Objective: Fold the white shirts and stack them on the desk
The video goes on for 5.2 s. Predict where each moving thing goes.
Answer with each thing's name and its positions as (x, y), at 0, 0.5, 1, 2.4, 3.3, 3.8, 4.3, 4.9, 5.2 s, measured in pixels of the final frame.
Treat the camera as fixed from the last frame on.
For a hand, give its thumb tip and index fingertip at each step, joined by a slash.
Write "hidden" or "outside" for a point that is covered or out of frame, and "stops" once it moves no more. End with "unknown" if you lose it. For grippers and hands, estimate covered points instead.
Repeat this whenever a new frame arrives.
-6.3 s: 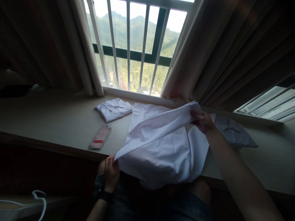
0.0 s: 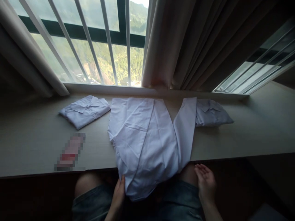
white long-sleeved shirt: (147, 142) (147, 148) (148, 147) (146, 146) (145, 144) (143, 142) (143, 143) (144, 144) (147, 148)
left hand: (123, 175)/(127, 173) (123, 178)/(129, 173) (131, 189)/(130, 185) (130, 191)/(129, 185) (130, 189)/(128, 184) (126, 185)/(125, 180) (126, 186)/(124, 182) (126, 185)/(124, 180) (125, 184)/(123, 179)
right hand: (195, 168)/(200, 165) (167, 193)/(164, 176) (164, 186)/(165, 177) (183, 167)/(185, 169) (203, 132)/(202, 133) (216, 178)/(210, 176) (197, 155)/(198, 148) (232, 148)/(227, 146) outside

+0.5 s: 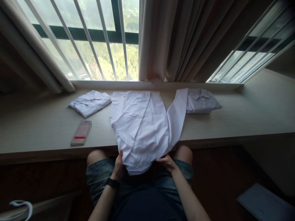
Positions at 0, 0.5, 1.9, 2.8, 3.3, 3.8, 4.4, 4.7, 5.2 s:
left hand: (122, 150)/(128, 149) (129, 158)/(129, 158) (129, 161)/(129, 159) (129, 160)/(128, 159) (126, 157)/(125, 156) (126, 157)/(124, 156) (126, 157)/(125, 155) (125, 156)/(124, 155) (123, 157)/(122, 155)
right hand: (158, 160)/(157, 151) (156, 157)/(158, 152) (171, 142)/(174, 145) (188, 114)/(189, 115) (200, 152)/(197, 151) (185, 134)/(187, 129) (212, 125)/(210, 125) outside/(291, 115) (265, 86)/(254, 92)

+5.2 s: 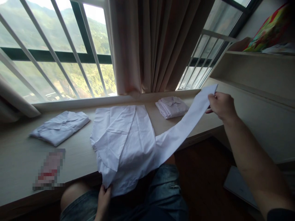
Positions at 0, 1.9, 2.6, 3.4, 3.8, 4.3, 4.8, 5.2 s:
white long-sleeved shirt: (125, 145) (123, 143) (125, 145) (125, 141) (125, 140) (124, 139) (118, 140) (119, 140)
left hand: (111, 183)/(110, 180) (117, 182)/(114, 183) (119, 185)/(118, 185) (116, 171)/(116, 163) (136, 146)/(135, 139) (135, 139)/(135, 132) (131, 139)/(130, 131) (130, 138)/(132, 132)
right hand: (208, 94)/(204, 98) (147, 134)/(149, 130) (150, 139)/(153, 134) (150, 148)/(152, 149) (149, 139)/(151, 138) (148, 132)/(150, 131) (130, 136)/(128, 132) (136, 115)/(136, 112)

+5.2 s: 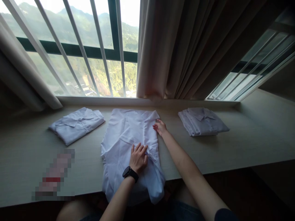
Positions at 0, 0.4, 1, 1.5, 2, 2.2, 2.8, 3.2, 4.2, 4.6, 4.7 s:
left hand: (145, 154)/(149, 146) (147, 151)/(148, 146) (149, 153)/(150, 147) (146, 155)/(148, 150) (148, 155)/(148, 152) (148, 154)/(148, 151) (146, 155)/(148, 151) (152, 156)/(150, 150) (146, 152)/(145, 143) (132, 163)/(131, 153) (119, 173)/(116, 166)
right hand: (155, 124)/(155, 120) (152, 110)/(152, 109) (142, 119)/(143, 116) (156, 141)/(154, 140) (165, 185)/(168, 184) (164, 189)/(165, 184) (163, 196)/(162, 199) (159, 208)/(157, 208) (149, 154)/(148, 146) stops

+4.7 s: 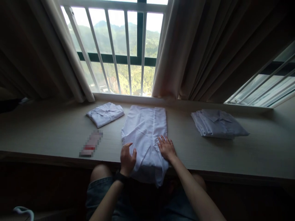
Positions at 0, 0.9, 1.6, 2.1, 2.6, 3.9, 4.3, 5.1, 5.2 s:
white long-sleeved shirt: (145, 142) (148, 157) (148, 159) (155, 151) (160, 147) (153, 144) (150, 143) (155, 146) (154, 146)
left hand: (135, 150)/(133, 145) (127, 189)/(133, 186) (110, 192)/(108, 179) (113, 137)/(111, 136) (126, 122)/(124, 118) (127, 138)/(125, 132) (123, 138)/(121, 133) (142, 150)/(143, 142) (145, 148)/(145, 140)
right hand: (158, 144)/(158, 137) (161, 144)/(160, 136) (164, 151)/(167, 144) (169, 157)/(173, 151) (171, 151)/(172, 144) (176, 145)/(177, 139) (179, 143)/(182, 139) (186, 146)/(190, 143) (186, 146)/(190, 143)

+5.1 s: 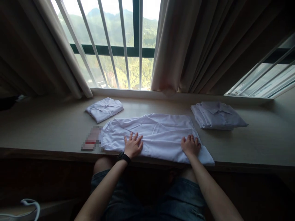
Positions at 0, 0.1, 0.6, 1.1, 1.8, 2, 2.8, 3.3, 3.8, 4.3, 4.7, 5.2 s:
white long-sleeved shirt: (154, 139) (154, 139) (152, 138) (150, 139) (150, 138) (147, 139) (145, 139) (149, 140) stops
left hand: (142, 143)/(143, 136) (145, 142)/(145, 134) (151, 140)/(152, 134) (150, 139)/(152, 133) (150, 139)/(152, 133) (150, 139)/(152, 133) (148, 138)/(149, 133) (144, 127)/(147, 125) (141, 130)/(143, 129) (129, 123)/(131, 123) (116, 123)/(117, 124) (144, 136)/(146, 135)
right hand: (185, 138)/(189, 135) (185, 138)/(189, 135) (187, 135)/(191, 132) (174, 117)/(172, 111) (184, 123)/(183, 123) (191, 135)/(187, 135) (192, 144)/(190, 140) (192, 144)/(190, 140) (194, 144)/(192, 140) stops

